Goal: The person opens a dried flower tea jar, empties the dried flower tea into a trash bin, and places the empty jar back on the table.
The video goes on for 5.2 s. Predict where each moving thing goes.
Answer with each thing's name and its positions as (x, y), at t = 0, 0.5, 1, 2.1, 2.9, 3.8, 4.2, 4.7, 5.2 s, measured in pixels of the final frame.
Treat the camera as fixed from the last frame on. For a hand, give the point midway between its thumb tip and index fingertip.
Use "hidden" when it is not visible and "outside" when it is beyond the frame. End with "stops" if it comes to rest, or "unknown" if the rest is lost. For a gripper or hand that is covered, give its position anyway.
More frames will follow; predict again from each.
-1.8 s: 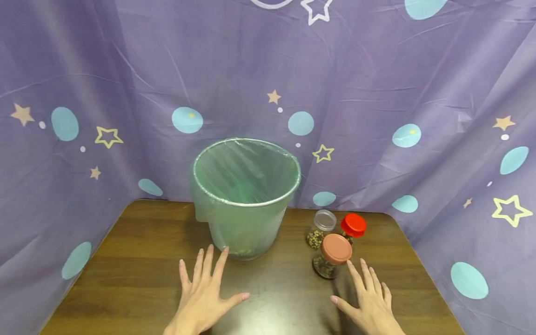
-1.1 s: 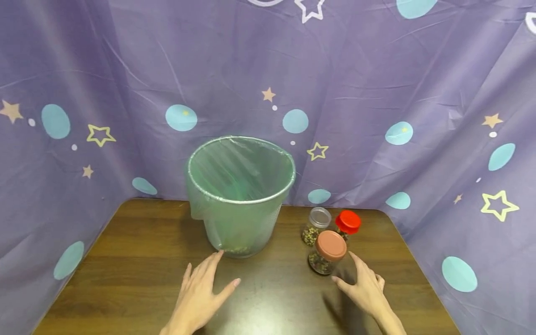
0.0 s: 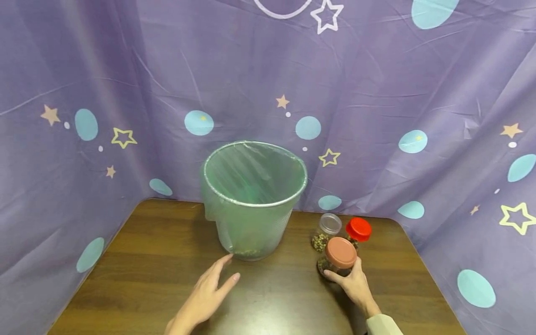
clear plastic tea jar: (333, 263) (335, 266) (329, 268) (310, 269) (293, 275) (289, 284) (289, 285) (289, 278) (293, 277)
terracotta-colored jar lid: (342, 252) (341, 255) (333, 255) (308, 257) (284, 267) (277, 277) (279, 277) (281, 271) (286, 267)
dried flower tea: (328, 268) (330, 270) (327, 274) (312, 277) (297, 282) (293, 291) (293, 291) (293, 286) (297, 285)
left hand: (228, 264) (229, 262) (240, 261) (264, 274) (277, 272) (282, 278) (281, 277) (283, 271) (286, 263)
right hand: (331, 263) (330, 263) (323, 265) (304, 269) (285, 276) (277, 284) (276, 285) (277, 281) (282, 279)

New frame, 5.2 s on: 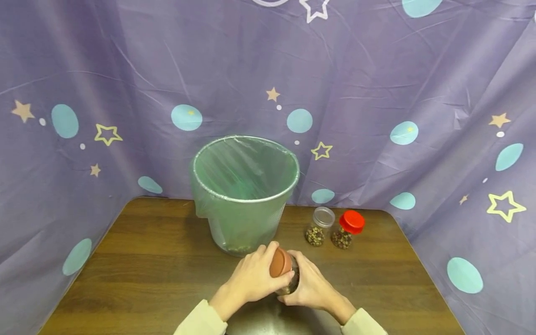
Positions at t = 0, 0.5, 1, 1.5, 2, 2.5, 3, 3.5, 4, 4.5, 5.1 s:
terracotta-colored jar lid: (280, 263) (279, 260) (274, 266) (273, 272) stops
left hand: (280, 259) (278, 253) (274, 270) (272, 273) (271, 274) (274, 269) (272, 265) (272, 274) (271, 274) (271, 273) (269, 267)

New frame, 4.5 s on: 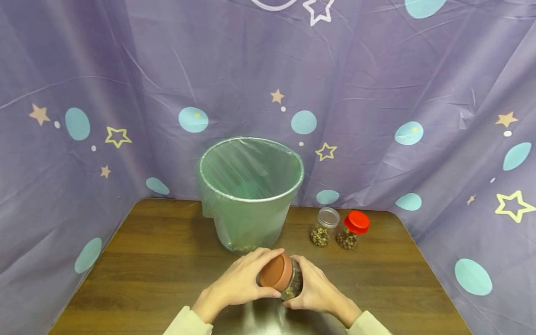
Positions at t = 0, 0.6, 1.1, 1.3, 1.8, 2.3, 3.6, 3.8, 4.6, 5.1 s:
terracotta-colored jar lid: (275, 272) (275, 269) (276, 274) (274, 276) (276, 273) (277, 278) (268, 266) (263, 264) (243, 258) (231, 261)
left hand: (276, 272) (274, 265) (275, 279) (278, 276) (279, 268) (279, 280) (271, 264) (266, 261) (247, 256) (234, 258)

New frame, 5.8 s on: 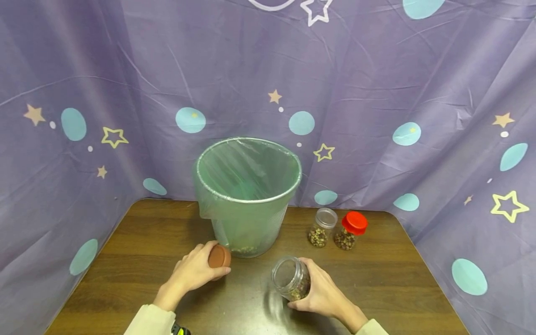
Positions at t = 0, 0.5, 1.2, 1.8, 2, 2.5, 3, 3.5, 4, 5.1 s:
clear plastic tea jar: (291, 278) (290, 280) (292, 280) (292, 281) (293, 281) (294, 281) (293, 281) (290, 278) (295, 275) (315, 259)
terracotta-colored jar lid: (219, 259) (219, 260) (218, 262) (217, 263) (218, 262) (219, 267) (219, 268) stops
dried flower tea: (298, 286) (298, 288) (299, 289) (299, 288) (299, 289) (300, 288) (300, 288) (297, 286) (302, 283) (321, 267)
left hand: (218, 256) (218, 255) (216, 257) (216, 258) (217, 259) (220, 264) (221, 266) (219, 264) (219, 263) (201, 239)
right hand: (286, 282) (287, 283) (288, 284) (288, 284) (289, 284) (289, 284) (288, 284) (286, 282) (290, 279) (309, 262)

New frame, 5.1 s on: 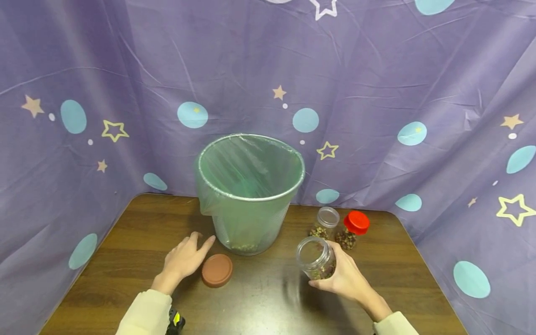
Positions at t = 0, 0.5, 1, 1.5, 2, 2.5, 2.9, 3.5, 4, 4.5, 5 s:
clear plastic tea jar: (317, 259) (323, 248) (328, 231) (329, 216) (326, 198) (326, 186) (322, 176) (314, 163) (310, 160) (307, 159) (304, 159)
dried flower tea: (322, 267) (328, 257) (334, 239) (335, 223) (333, 205) (332, 193) (329, 183) (324, 170) (321, 168) (311, 170) (307, 168)
left hand: (201, 237) (189, 216) (182, 189) (183, 169) (191, 154) (198, 160) (196, 158) (193, 158) (194, 161) stops
right hand: (311, 262) (317, 252) (321, 235) (323, 220) (320, 202) (320, 191) (317, 181) (311, 167) (308, 163) (306, 159) (301, 159)

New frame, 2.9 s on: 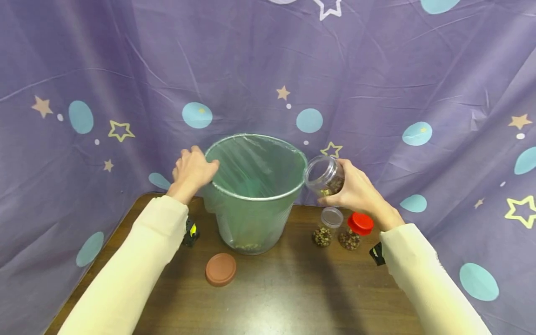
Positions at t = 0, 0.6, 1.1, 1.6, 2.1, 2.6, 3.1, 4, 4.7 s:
clear plastic tea jar: (326, 176) (318, 163) (314, 160) (310, 159) (308, 159) (303, 160) (298, 161) (291, 165) (293, 162)
dried flower tea: (333, 183) (328, 170) (325, 168) (315, 170) (311, 168) (307, 167) (302, 167) (297, 171) (296, 170)
right hand: (321, 181) (315, 167) (312, 163) (310, 159) (305, 159) (300, 156) (296, 154) (288, 157) (295, 154)

